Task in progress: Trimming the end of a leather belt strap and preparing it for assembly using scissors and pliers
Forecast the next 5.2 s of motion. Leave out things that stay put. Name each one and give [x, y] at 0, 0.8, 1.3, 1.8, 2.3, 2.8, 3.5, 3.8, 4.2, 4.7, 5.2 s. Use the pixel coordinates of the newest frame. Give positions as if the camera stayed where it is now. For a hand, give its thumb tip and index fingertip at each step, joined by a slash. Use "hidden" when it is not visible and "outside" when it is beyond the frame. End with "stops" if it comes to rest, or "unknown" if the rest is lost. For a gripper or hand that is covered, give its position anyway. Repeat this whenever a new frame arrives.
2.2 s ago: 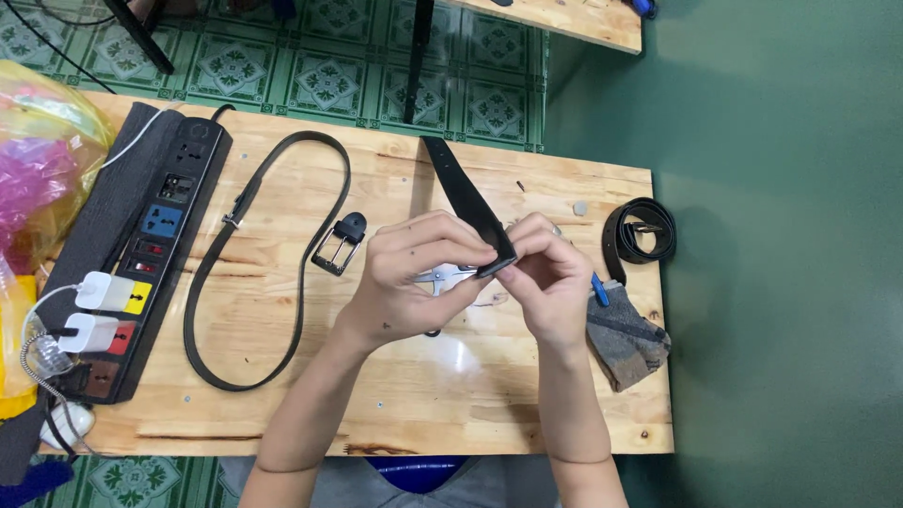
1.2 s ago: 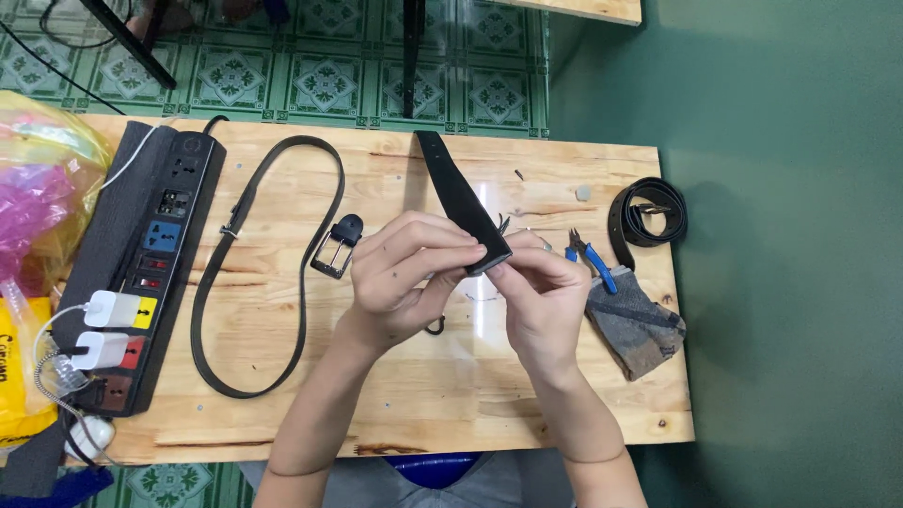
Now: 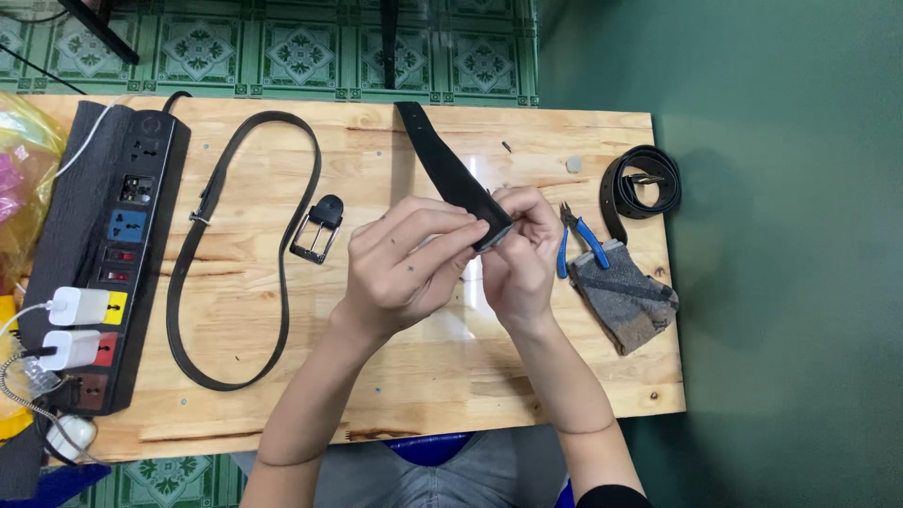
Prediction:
wide black leather belt strap: [449, 172] [448, 161] [466, 164] [474, 163] [470, 163] [436, 173] [380, 191] [327, 203] [322, 212] [232, 245] [325, 255]
black-handled scissors: [434, 255] [434, 255] [434, 255] [434, 255] [434, 255] [434, 255] [434, 255] [434, 255] [434, 255] [426, 278] [486, 260]
left hand: [474, 234]/[485, 232] [472, 212]/[477, 209] [499, 220]/[500, 217] [503, 218]/[504, 213] [490, 210]/[491, 207] [448, 203]/[448, 203] [414, 225]/[420, 221] [347, 272]/[375, 252] [355, 278]/[309, 283] [169, 394]/[122, 458] [362, 259]/[337, 227]
right hand: [491, 230]/[495, 226] [480, 211]/[487, 206] [495, 215]/[509, 221] [498, 215]/[511, 220] [503, 217]/[513, 221] [560, 258]/[562, 258] [545, 247]/[548, 242] [549, 247]/[548, 240] [455, 287]/[460, 275] [456, 297]/[459, 278] [507, 284]/[498, 272]

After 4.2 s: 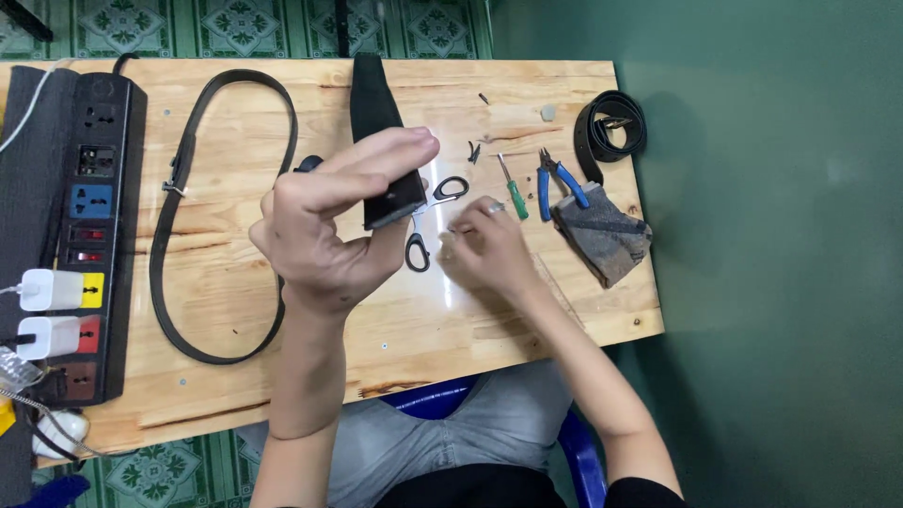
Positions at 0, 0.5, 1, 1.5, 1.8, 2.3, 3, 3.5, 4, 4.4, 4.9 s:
wide black leather belt strap: [374, 113] [301, 138] [365, 171] [404, 148] [412, 151] [411, 154] [421, 158] [422, 158] [421, 155] [428, 160] [430, 162]
black-handled scissors: [420, 213] [422, 230] [479, 207] [477, 174] [472, 199] [465, 207] stops
left hand: [406, 183]/[367, 186] [252, 295]/[216, 359] [402, 173]/[376, 140] [441, 142]/[448, 119] [449, 157]/[446, 132] [448, 156]/[453, 143] [447, 164]/[453, 150] [448, 164]/[452, 150] [447, 160]/[451, 147] [449, 168]/[451, 152] [454, 169]/[458, 153]
right hand: [454, 234]/[458, 222] [451, 248]/[451, 230] [498, 232]/[488, 221] [457, 207]/[457, 200] [441, 232]/[455, 225] [438, 244]/[448, 232] [437, 246]/[446, 241] [440, 244]/[452, 245] [438, 249]/[445, 243] stops

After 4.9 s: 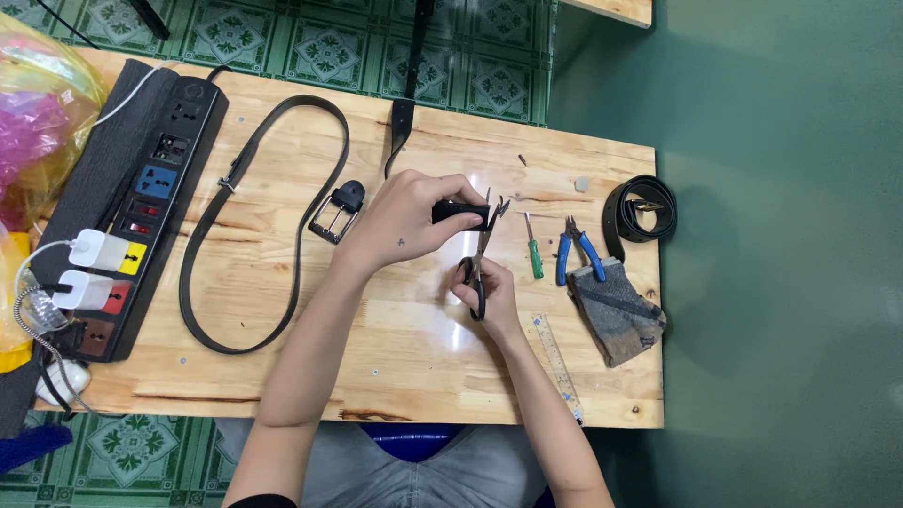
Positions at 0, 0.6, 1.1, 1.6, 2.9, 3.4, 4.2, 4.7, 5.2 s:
left hand: [472, 221]/[478, 208] [470, 221]/[473, 207] [469, 222]/[473, 209] [467, 220]/[472, 206] [468, 227]/[465, 222] [465, 227]/[480, 212] [468, 227]/[486, 212] [459, 227]/[482, 212] [460, 229]/[480, 218]

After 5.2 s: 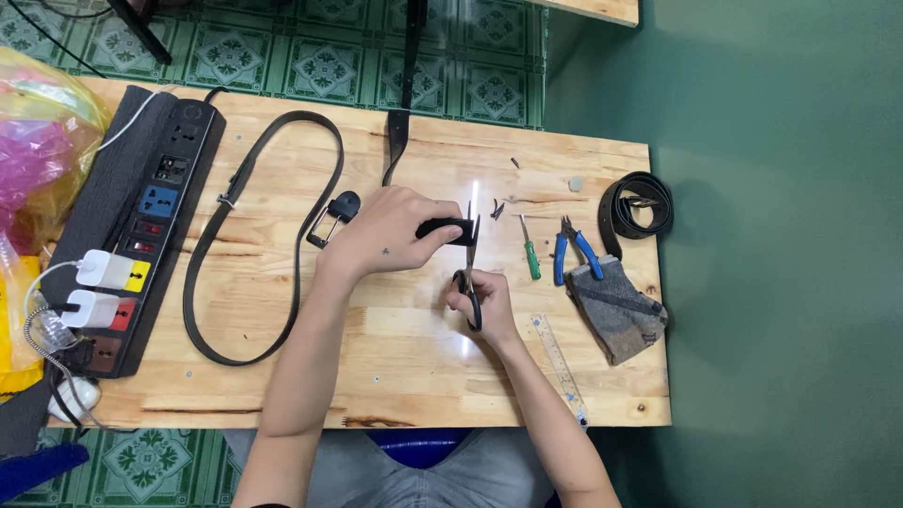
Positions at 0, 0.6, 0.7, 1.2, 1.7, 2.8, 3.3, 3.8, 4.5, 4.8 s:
wide black leather belt strap: [436, 224] [434, 224] [434, 222] [443, 229] [447, 233] [439, 223] [441, 225] [430, 224] [419, 220] [412, 239]
black-handled scissors: [468, 265] [467, 264] [469, 263] [472, 261] [476, 261] [479, 266] [482, 264] [484, 256] [473, 270] [465, 289]
left hand: [450, 232]/[470, 221] [446, 232]/[466, 218] [448, 232]/[467, 218] [457, 239]/[467, 233] [459, 242]/[462, 241] [461, 232]/[463, 236] [460, 233]/[470, 233] [453, 232]/[463, 226] [440, 237]/[442, 220] [440, 261]/[453, 245]
right hand: [441, 293]/[452, 298] [439, 291]/[453, 298] [440, 291]/[453, 298] [440, 288]/[453, 297] [446, 288]/[458, 297] [454, 270]/[489, 284] [458, 266]/[490, 283] [453, 272]/[486, 284] [438, 282]/[465, 290] [434, 326]/[453, 318]

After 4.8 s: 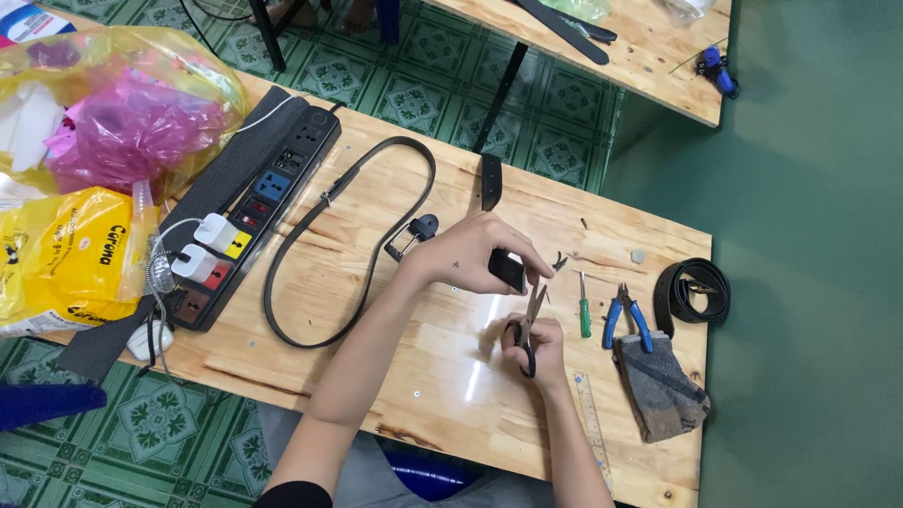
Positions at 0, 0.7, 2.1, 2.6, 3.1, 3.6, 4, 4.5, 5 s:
wide black leather belt strap: [505, 267] [494, 260] [502, 236] [523, 238] [528, 246] [525, 249] [523, 248] [519, 248] [530, 254]
black-handled scissors: [528, 326] [524, 338] [554, 326] [561, 317] [551, 312] [544, 312] stops
left hand: [525, 293]/[543, 281] [523, 296]/[523, 291] [542, 252]/[539, 249] [544, 257]/[538, 255] [549, 259]/[535, 266] [551, 265]/[553, 257] [548, 260]/[564, 249] [542, 259]/[551, 247] [552, 274]/[555, 265]
right hand: [494, 353]/[509, 351] [515, 379]/[505, 370] [544, 361]/[524, 356] [519, 335]/[521, 340] [520, 312]/[527, 325] [515, 311]/[525, 329] [514, 311]/[524, 328] [513, 312]/[524, 329] [519, 311]/[531, 334]

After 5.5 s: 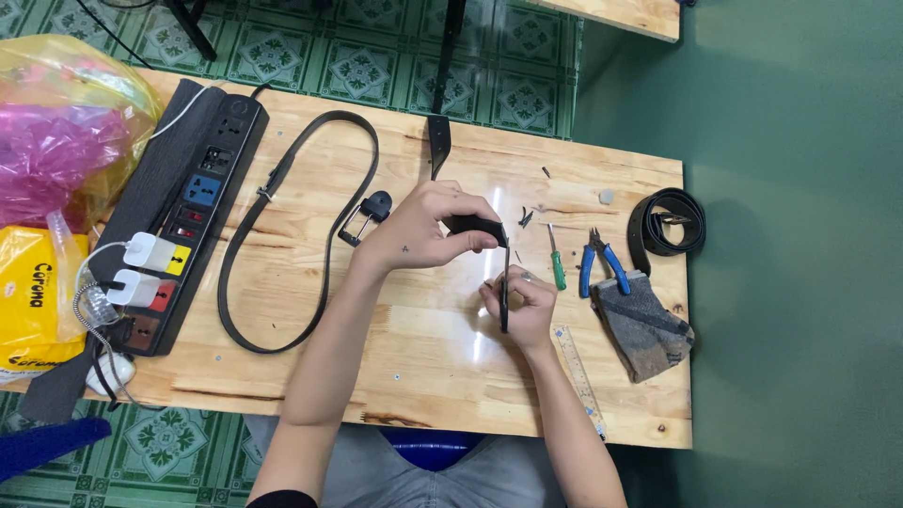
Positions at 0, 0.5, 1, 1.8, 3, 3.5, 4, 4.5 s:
wide black leather belt strap: [474, 224] [470, 227] [472, 225] [471, 219] [492, 226] stops
left hand: [500, 239]/[495, 237] [498, 239]/[492, 239] [499, 236]/[495, 237] [474, 227]/[511, 207] [496, 234]/[508, 216] [495, 239]/[501, 220] stops

